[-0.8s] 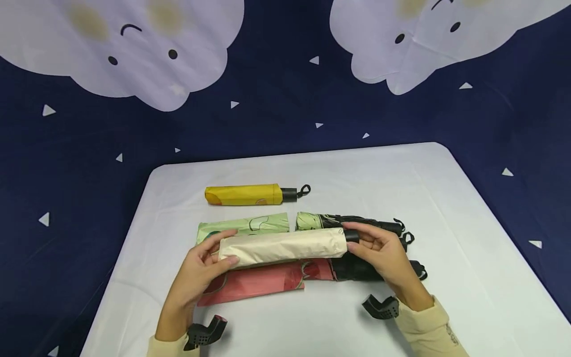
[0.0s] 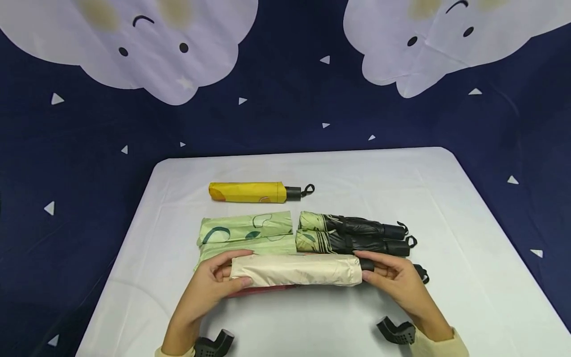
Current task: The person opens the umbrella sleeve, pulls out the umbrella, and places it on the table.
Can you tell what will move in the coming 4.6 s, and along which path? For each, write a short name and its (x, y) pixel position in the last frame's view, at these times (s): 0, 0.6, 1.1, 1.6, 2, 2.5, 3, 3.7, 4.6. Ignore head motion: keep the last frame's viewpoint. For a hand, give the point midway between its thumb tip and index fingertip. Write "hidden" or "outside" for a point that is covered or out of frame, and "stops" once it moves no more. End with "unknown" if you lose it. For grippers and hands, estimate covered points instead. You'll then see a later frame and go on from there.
cream umbrella sleeve: (297, 270) (294, 263) (290, 261) (270, 253) (265, 248) (260, 246) (261, 249) (262, 248) (238, 226)
black folded umbrella with red tip: (367, 265) (368, 260) (367, 259) (355, 254) (354, 249) (351, 245) (350, 250) (353, 251) (356, 229)
left hand: (252, 268) (248, 265) (243, 264) (224, 254) (219, 248) (211, 245) (211, 246) (211, 248) (188, 224)
right hand: (361, 265) (363, 258) (362, 256) (368, 248) (376, 245) (381, 242) (383, 243) (388, 242) (415, 226)

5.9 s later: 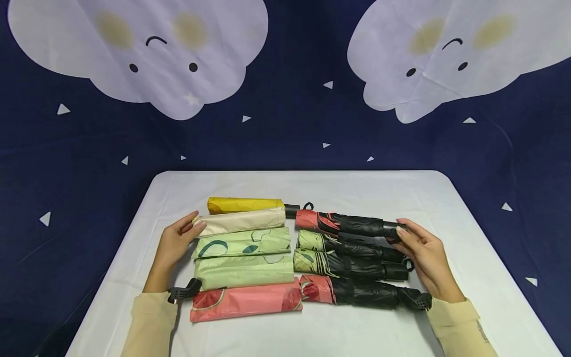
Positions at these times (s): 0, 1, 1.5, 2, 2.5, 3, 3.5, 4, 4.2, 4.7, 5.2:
yellow umbrella sleeve: (246, 204) (246, 204) (246, 204) (246, 204) (246, 204) (247, 205) (250, 200) (253, 178) (258, 185) (278, 253) (286, 286)
black folded umbrella with yellow tip: (291, 210) (291, 210) (291, 210) (291, 210) (291, 210) (292, 208) (295, 204) (306, 182) (317, 187) (346, 251) (356, 284)
left hand: (201, 216) (206, 216) (204, 216) (173, 210) (201, 194) (213, 198) (218, 189) (212, 172) (212, 183) (233, 251) (248, 283)
right hand: (401, 225) (391, 229) (396, 233) (397, 223) (327, 205) (297, 213) (300, 207) (315, 181) (328, 187) (348, 250) (356, 283)

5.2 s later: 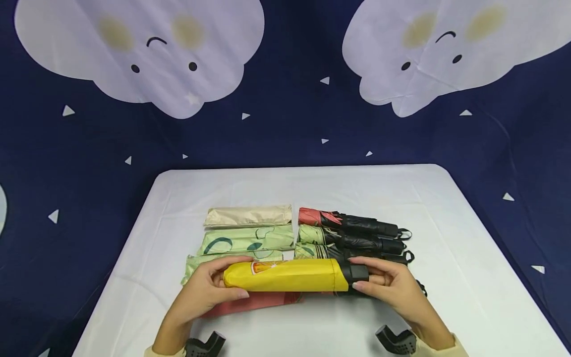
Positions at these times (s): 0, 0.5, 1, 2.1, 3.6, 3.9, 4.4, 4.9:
yellow umbrella sleeve: (285, 276) (282, 278) (276, 274) (262, 268) (243, 263) (236, 261) (235, 252) (231, 241)
black folded umbrella with yellow tip: (354, 274) (351, 276) (346, 271) (342, 267) (346, 261) (347, 257) (350, 250) (355, 238)
left hand: (249, 275) (251, 278) (245, 278) (230, 271) (207, 268) (200, 264) (200, 255) (195, 244)
right hand: (354, 273) (349, 275) (346, 271) (359, 266) (384, 260) (392, 257) (401, 248) (409, 237)

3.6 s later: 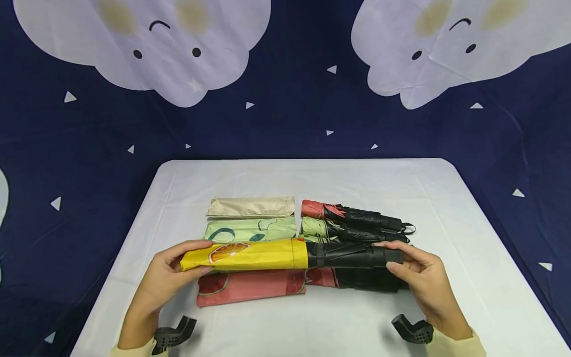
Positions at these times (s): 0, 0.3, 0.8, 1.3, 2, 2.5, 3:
yellow umbrella sleeve: (245, 255) (239, 253) (237, 244) (234, 233) (230, 195) (239, 184) (247, 191)
black folded umbrella with yellow tip: (349, 255) (350, 252) (354, 245) (359, 233) (361, 196) (354, 191) (349, 195)
left hand: (209, 259) (202, 255) (202, 246) (197, 235) (201, 196) (214, 183) (226, 185)
right hand: (388, 255) (396, 252) (405, 244) (414, 233) (414, 200) (400, 193) (390, 194)

